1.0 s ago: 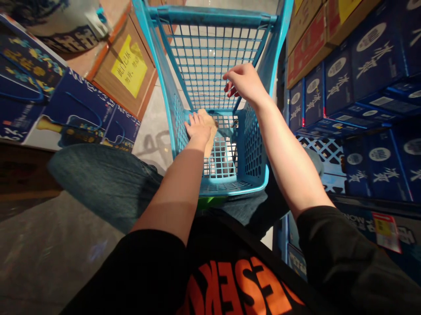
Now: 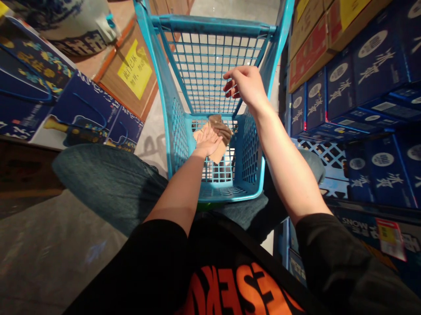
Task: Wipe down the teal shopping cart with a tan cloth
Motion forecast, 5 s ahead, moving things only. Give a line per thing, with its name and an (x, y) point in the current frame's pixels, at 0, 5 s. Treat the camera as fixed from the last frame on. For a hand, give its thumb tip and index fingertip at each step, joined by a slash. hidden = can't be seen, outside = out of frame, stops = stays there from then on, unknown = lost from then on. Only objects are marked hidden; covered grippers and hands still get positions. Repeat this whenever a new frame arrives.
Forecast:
teal shopping cart: (214, 103) (210, 119)
tan cloth: (214, 137) (263, 84)
left hand: (218, 137)/(216, 130) (267, 78)/(273, 65)
right hand: (221, 80)/(225, 77) (277, 44)/(275, 30)

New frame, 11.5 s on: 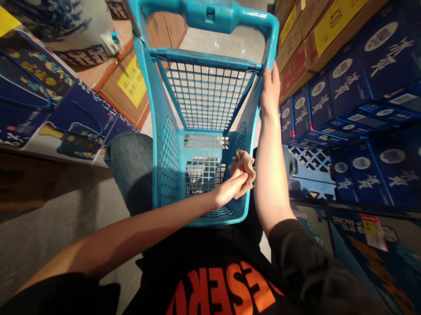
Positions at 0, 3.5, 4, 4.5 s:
teal shopping cart: (205, 121) (210, 113) (209, 111) (210, 110)
tan cloth: (244, 171) (245, 129) (241, 146) (245, 119)
left hand: (248, 170)/(250, 156) (247, 134)/(255, 132) (244, 148)/(251, 148) (247, 122)/(255, 117)
right hand: (264, 68)/(269, 54) (269, 62)/(266, 55) (265, 46)/(256, 44) (262, 83)/(265, 66)

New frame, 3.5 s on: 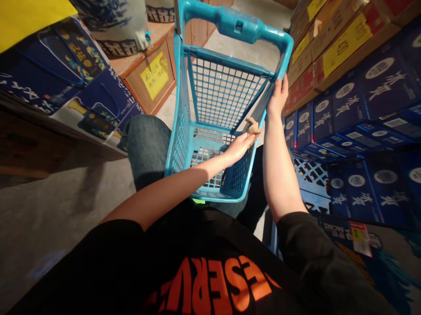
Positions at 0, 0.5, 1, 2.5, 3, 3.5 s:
teal shopping cart: (220, 114) (221, 111) (221, 110) (224, 99) (221, 97) (219, 94)
tan cloth: (252, 130) (246, 145) (253, 122) (249, 137) (246, 144) (248, 144)
left hand: (254, 134)/(261, 134) (249, 146)/(255, 148) (255, 125)/(262, 122) (253, 130)/(260, 131) (253, 132)/(260, 131) (256, 136)/(259, 132)
right hand: (280, 76)/(278, 70) (279, 61)/(271, 59) (272, 92)/(276, 78) (260, 105)/(258, 92) unknown

